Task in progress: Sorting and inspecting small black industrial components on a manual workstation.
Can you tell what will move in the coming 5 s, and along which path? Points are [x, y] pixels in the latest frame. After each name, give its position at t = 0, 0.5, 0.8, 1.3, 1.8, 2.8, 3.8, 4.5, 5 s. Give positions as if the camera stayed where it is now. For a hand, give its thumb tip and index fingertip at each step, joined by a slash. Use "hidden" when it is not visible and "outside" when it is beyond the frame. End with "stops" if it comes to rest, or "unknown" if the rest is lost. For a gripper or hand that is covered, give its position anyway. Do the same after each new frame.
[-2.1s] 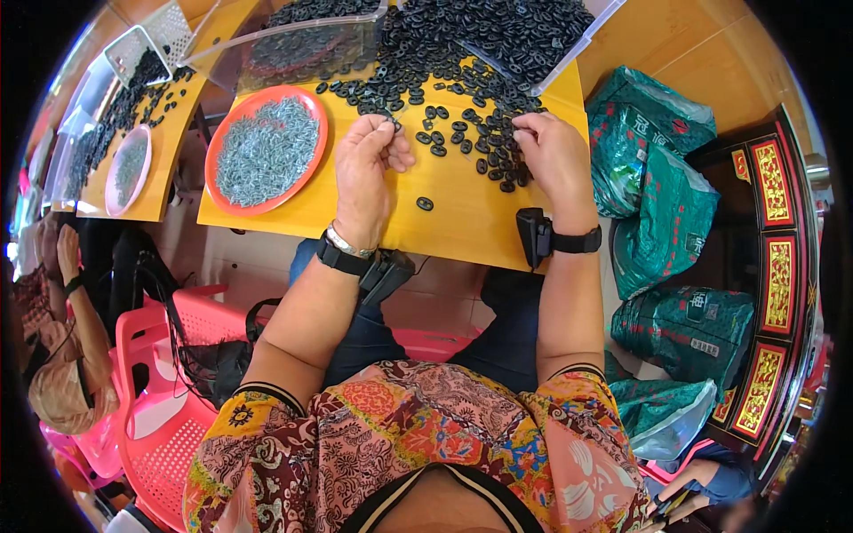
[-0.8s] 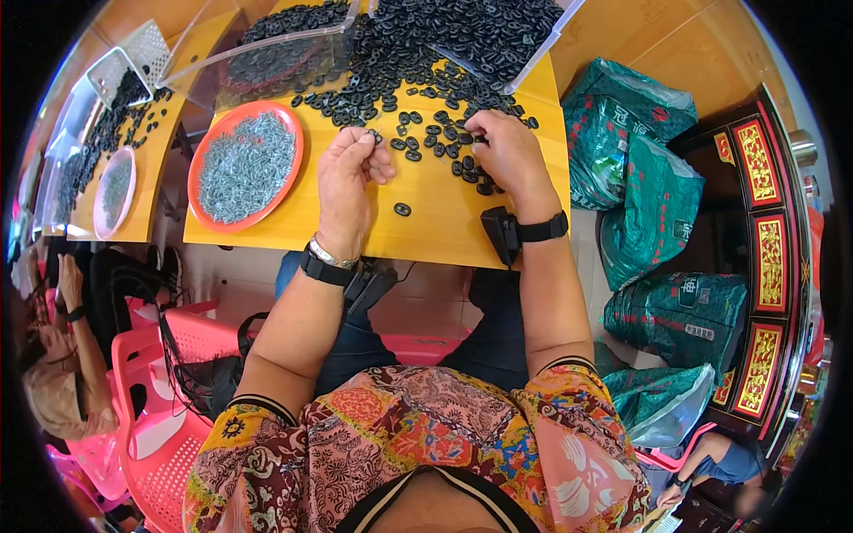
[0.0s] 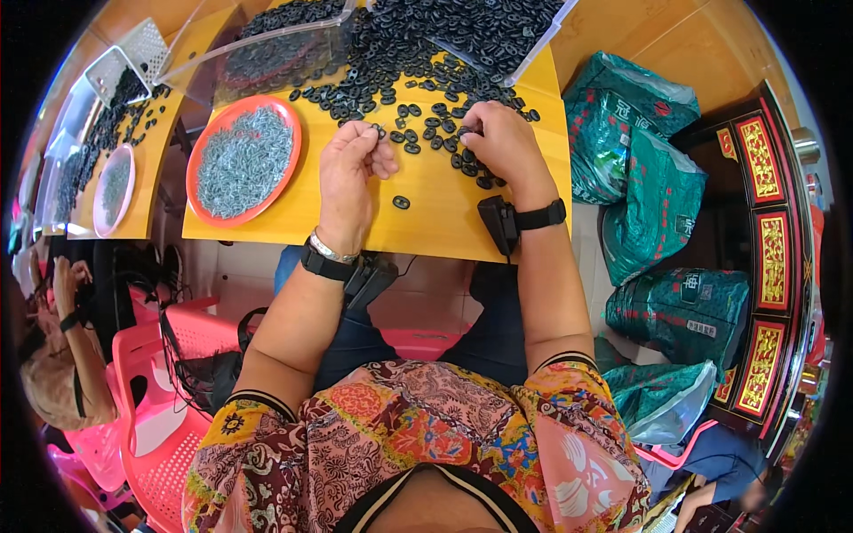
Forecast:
small metal spring clip: [375, 127] [419, 143] [402, 145] [398, 139] [393, 126] [351, 109] [395, 130] [392, 133] [396, 138]
left hand: [368, 132]/[382, 140] [408, 148]/[418, 150] [397, 149]/[402, 157] [392, 149]/[400, 153] [386, 134]/[396, 140] [344, 115]/[356, 118] [384, 133]/[396, 140] stops
right hand: [470, 138]/[469, 128] [434, 141]/[433, 137] [408, 145]/[405, 147] [435, 133]/[436, 133] [456, 131]/[458, 126] [407, 78]/[401, 71] [424, 137]/[413, 126] [424, 145]/[411, 134] [420, 147]/[409, 136]

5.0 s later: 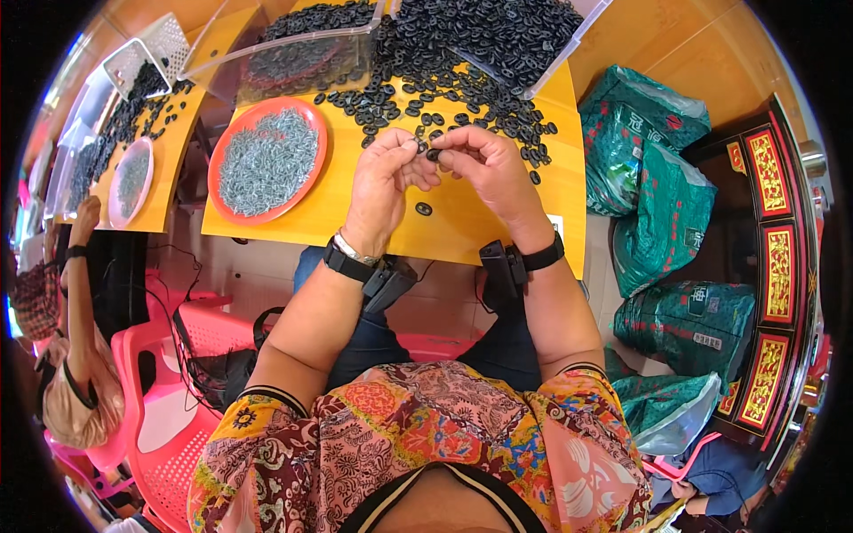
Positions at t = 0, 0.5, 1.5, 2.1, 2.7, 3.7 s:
left hand: [408, 142]/[416, 149] [416, 147]/[422, 160] [421, 150]/[428, 161] [421, 150]/[426, 161] [421, 151]/[425, 161] [426, 155]/[433, 166]

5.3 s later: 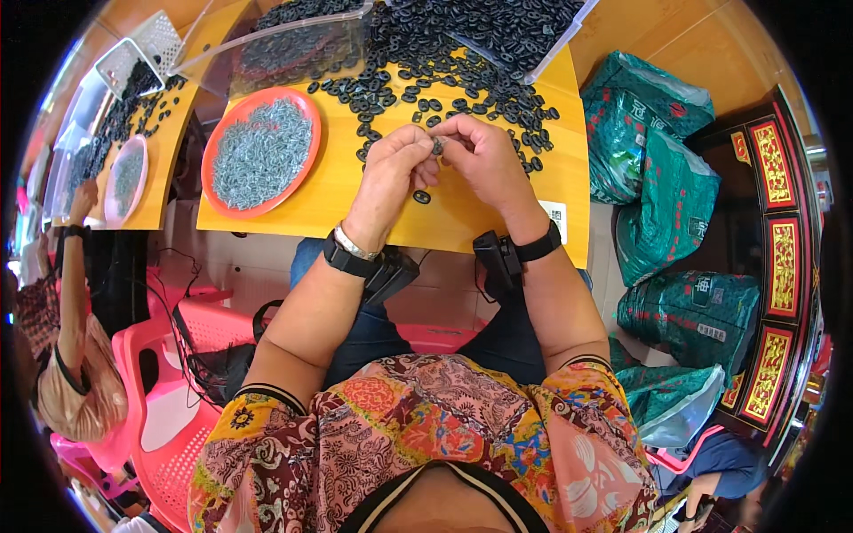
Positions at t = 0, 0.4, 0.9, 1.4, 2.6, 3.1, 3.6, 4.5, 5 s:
black oval plastic component: [436, 145] [437, 147] [438, 147] [438, 146] [433, 141] [445, 138] [450, 126] [451, 126] [440, 140]
right hand: [442, 144]/[433, 138] [442, 145]/[433, 140] [443, 142]/[434, 140] [442, 143]/[434, 140] [445, 132]/[435, 123] [452, 138]/[441, 127] [459, 127]/[452, 113] [457, 134]/[449, 117] [450, 144]/[438, 127]

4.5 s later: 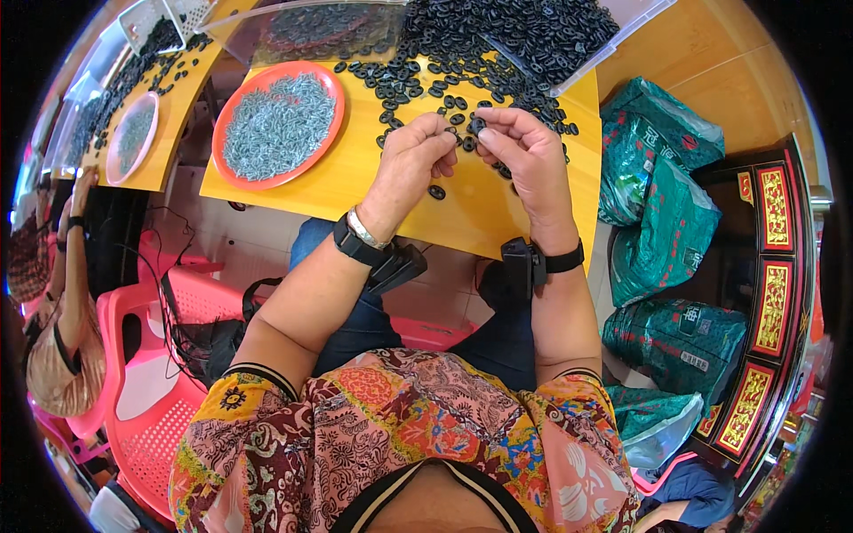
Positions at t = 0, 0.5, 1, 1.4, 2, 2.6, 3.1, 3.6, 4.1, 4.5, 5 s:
black oval plastic component: [477, 127] [463, 138] [469, 136] [471, 133] [472, 132] [462, 140] [458, 141] [456, 138] hidden hidden hidden
right hand: [483, 135]/[476, 117] [473, 144]/[464, 125] [483, 138]/[470, 123] [480, 136]/[470, 122] [479, 137]/[470, 122] [466, 142]/[458, 128] [461, 142]/[454, 130] [461, 145]/[455, 128] [462, 144]/[459, 131] [465, 144]/[458, 130] [483, 137]/[477, 127]

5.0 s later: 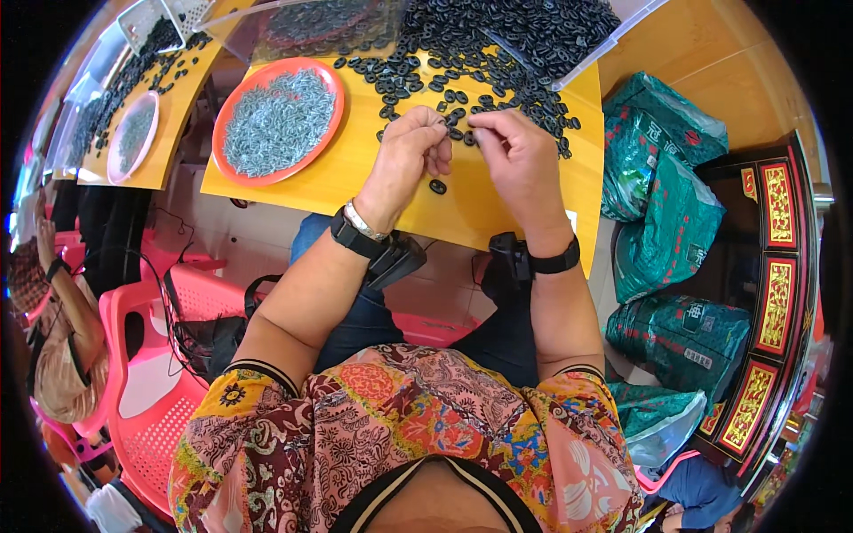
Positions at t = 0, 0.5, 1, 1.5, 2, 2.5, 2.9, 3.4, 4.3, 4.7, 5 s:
right hand: [484, 131]/[478, 120] [465, 143]/[457, 120] [471, 143]/[470, 122] [460, 143]/[456, 119] [479, 131]/[465, 116] [474, 128]/[471, 121] [467, 129]/[467, 124] [478, 125]/[475, 121] [478, 125]/[473, 115] [473, 129]/[468, 119] [480, 125]/[473, 115]

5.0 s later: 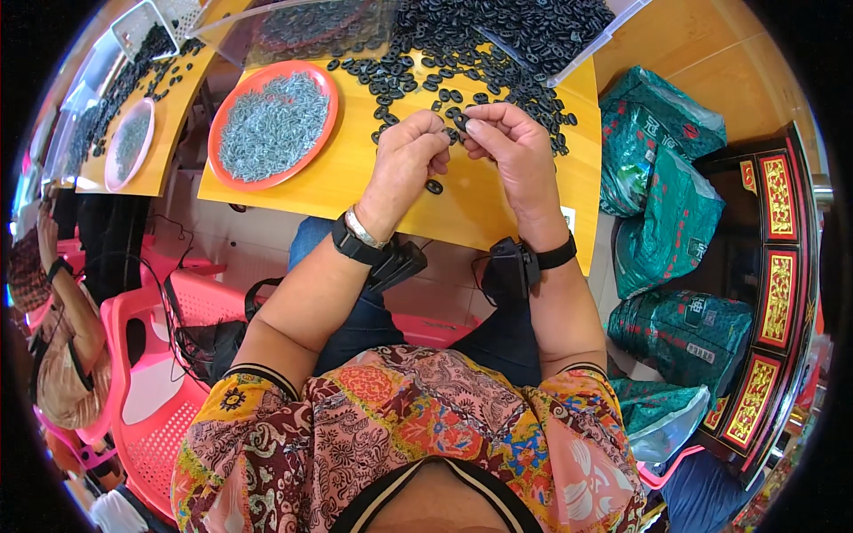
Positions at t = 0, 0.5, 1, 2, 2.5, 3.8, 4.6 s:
black oval plastic component: [461, 123] [459, 124] [452, 136] [448, 135] [451, 138] stops
right hand: [474, 124]/[467, 114] [470, 126]/[466, 118] [461, 134]/[455, 126] [453, 140]/[448, 124] stops

